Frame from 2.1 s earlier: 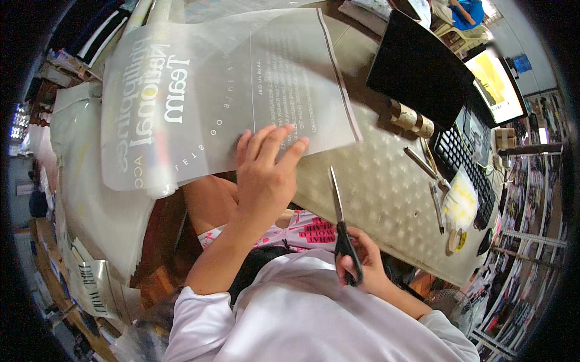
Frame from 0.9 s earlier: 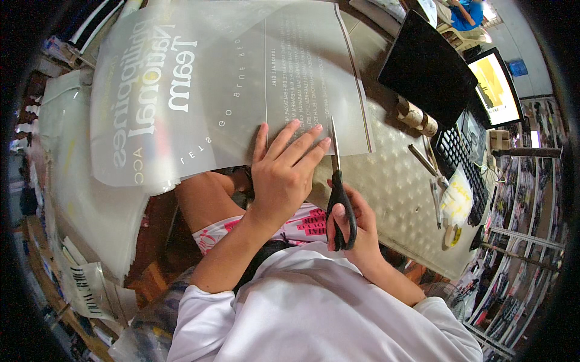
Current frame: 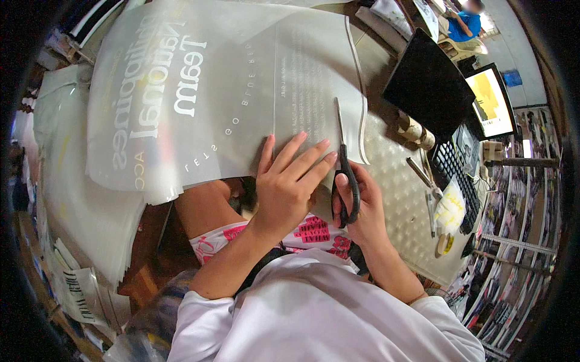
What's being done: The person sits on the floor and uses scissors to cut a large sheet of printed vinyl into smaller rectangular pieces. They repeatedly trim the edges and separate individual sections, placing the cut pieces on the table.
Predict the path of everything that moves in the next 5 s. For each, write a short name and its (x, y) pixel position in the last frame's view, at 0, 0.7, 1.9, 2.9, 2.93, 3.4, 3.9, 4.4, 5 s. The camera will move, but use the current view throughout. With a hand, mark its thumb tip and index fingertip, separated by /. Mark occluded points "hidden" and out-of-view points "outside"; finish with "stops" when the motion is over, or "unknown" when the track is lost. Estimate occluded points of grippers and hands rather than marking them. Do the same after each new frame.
black-handled scissors: (343, 156) (341, 113) (344, 57) (389, 145) (389, 147) (377, 177) (329, 217) (319, 204) (317, 171)
translucent printed sheet with name list: (231, 93) (230, 88) (207, 94) (163, 143) (163, 143) (196, 106) (200, 102) (195, 106) (192, 110)
left hand: (320, 176)/(331, 156) (315, 177)/(329, 160) (286, 211)/(302, 203) (124, 281)/(110, 262) (132, 282)/(116, 262) (275, 185)/(303, 159) (279, 180)/(297, 160) (284, 180)/(299, 164) (281, 188)/(302, 166)
right hand: (339, 176)/(334, 164) (338, 122)/(333, 121) (335, 47)/(333, 57) (390, 168)/(383, 148) (388, 170)/(381, 149) (375, 207)/(368, 180) (333, 246)/(322, 225) (315, 233)/(313, 208) (313, 198)/(313, 180)

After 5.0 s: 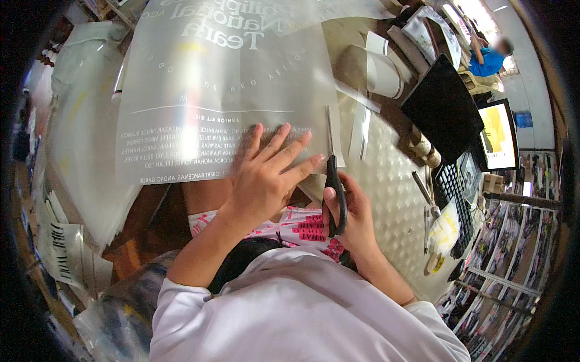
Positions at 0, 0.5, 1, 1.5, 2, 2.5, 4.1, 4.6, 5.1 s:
black-handled scissors: (332, 165) (328, 206) (327, 198) (330, 148) (328, 87) (327, 50) (391, 166) (382, 168) (368, 178)
translucent printed sheet with name list: (227, 83) (229, 85) (231, 85) (232, 77) (224, 75) (220, 79) (214, 88) (227, 49) (238, 66)
left hand: (294, 175)/(319, 157) (298, 174)/(316, 158) (298, 174)/(316, 158) (297, 179)/(318, 160) (300, 185)/(318, 163) (301, 185)/(319, 169) (87, 141)/(90, 90) (304, 124)/(311, 76) (302, 116)/(311, 106)
right hand: (325, 189)/(325, 174) (329, 233)/(319, 218) (317, 226)/(318, 207) (321, 168)/(321, 159) (320, 96)/(321, 100) (322, 52)/(321, 69) (385, 192)/(383, 168) (374, 192)/(373, 169) (359, 212)/(358, 184)

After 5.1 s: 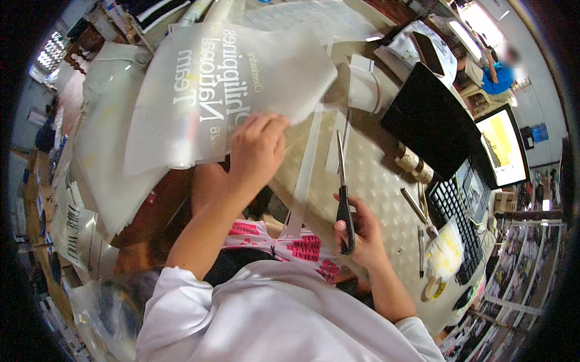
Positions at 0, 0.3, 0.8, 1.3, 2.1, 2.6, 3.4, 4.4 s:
black-handled scissors: (343, 192) (339, 228) (324, 217) (322, 212) (328, 167) (329, 152) (337, 106) (377, 139)
translucent printed sheet with name list: (227, 93) (232, 108) (242, 115) (242, 115) (238, 113) (233, 111) (221, 105) (125, 108)
left hand: (279, 134)/(285, 125) (294, 171)/(301, 163) (295, 181)/(311, 169) (302, 185)/(318, 170) (300, 189)/(319, 173) (300, 193)/(322, 169) (299, 194)/(315, 179) unknown
right hand: (332, 223)/(337, 198) (329, 257)/(332, 233) (320, 239)/(315, 230) (310, 235)/(312, 222) (318, 181)/(316, 178) (321, 162)/(319, 159) (329, 110)/(330, 120) (370, 145)/(370, 129)

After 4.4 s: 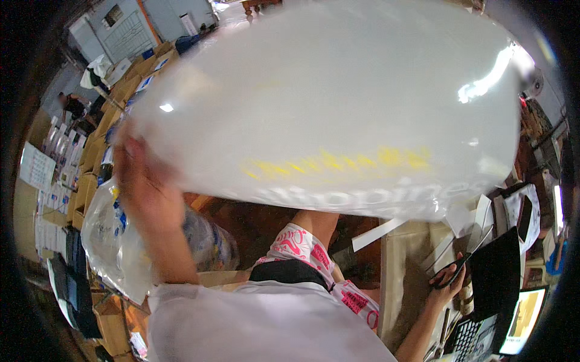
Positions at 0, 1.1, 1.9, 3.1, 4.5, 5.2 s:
black-handled scissors: (460, 262) (451, 273) (451, 257) hidden (457, 264) (423, 213)
translucent printed sheet with name list: (331, 113) (277, 133) (276, 125) stops
vinyl roll with flag prints: (374, 144) (374, 144) (390, 129) (399, 144) (394, 127) (394, 135)
long narrow vinyl offcut strip: (423, 204) (423, 204) (423, 204) (435, 215) stops
left hand: (134, 141)/(136, 116) (252, 56)/(248, 48) (333, 171)/(353, 170) (392, 260)/(387, 260) (361, 203)/(372, 192) (361, 226)/(377, 213)
right hand: (455, 264)/(460, 253) (450, 267)/(459, 262) (433, 261)/(448, 253) (449, 273)/(457, 267) (440, 269)/(453, 260) (409, 209)/(426, 202)

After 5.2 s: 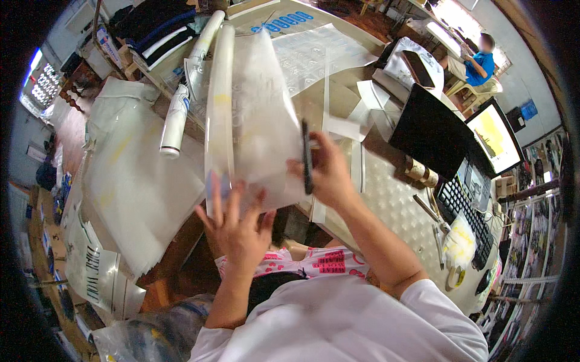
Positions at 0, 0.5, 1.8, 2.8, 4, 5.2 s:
black-handled scissors: (306, 154) (427, 137) (280, 223) (284, 225) (274, 136) (271, 69)
vinyl roll with flag prints: (220, 113) (199, 116) (207, 135) (207, 139) (201, 120) (201, 107)
translucent printed vinyl sheet: (265, 127) (331, 108) (338, 106) stops
left hand: (264, 213)/(265, 192) (255, 209)/(256, 191) (265, 203)/(265, 201) (264, 200)/(264, 203) (264, 209)/(264, 211) (269, 212)/(263, 219)
right hand: (289, 164)/(302, 141) (410, 143)/(414, 140) (272, 250)/(274, 233) (275, 251)/(279, 236) (266, 146)/(271, 156) (261, 70)/(266, 84)

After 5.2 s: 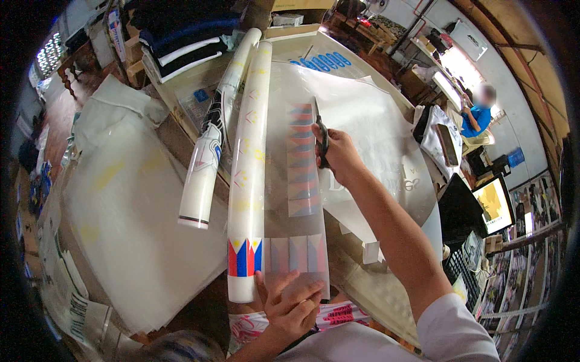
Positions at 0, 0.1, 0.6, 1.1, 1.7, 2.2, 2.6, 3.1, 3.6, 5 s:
black-handled scissors: (320, 125) (316, 115) (369, 81) (447, 264) (434, 269) (416, 267) stops
vinyl roll with flag prints: (248, 167) (246, 169) (260, 179) stops
translucent printed vinyl sheet: (372, 158) (372, 158) (372, 158) (359, 174) (325, 135) (311, 144) stops
left hand: (318, 297)/(313, 305) (318, 300)/(316, 304) (334, 308)/(329, 288) (382, 239)/(386, 216) (410, 77)/(405, 26) (423, 311)/(433, 297) (423, 309)/(433, 295) (417, 289)/(426, 273) (406, 280)/(414, 264) outside/(482, 360)
right hand: (314, 126)/(313, 142) (310, 107)/(311, 126) (372, 83)/(362, 90) (434, 277)/(436, 259) (419, 285)/(421, 268) (437, 295)/(442, 281) unknown

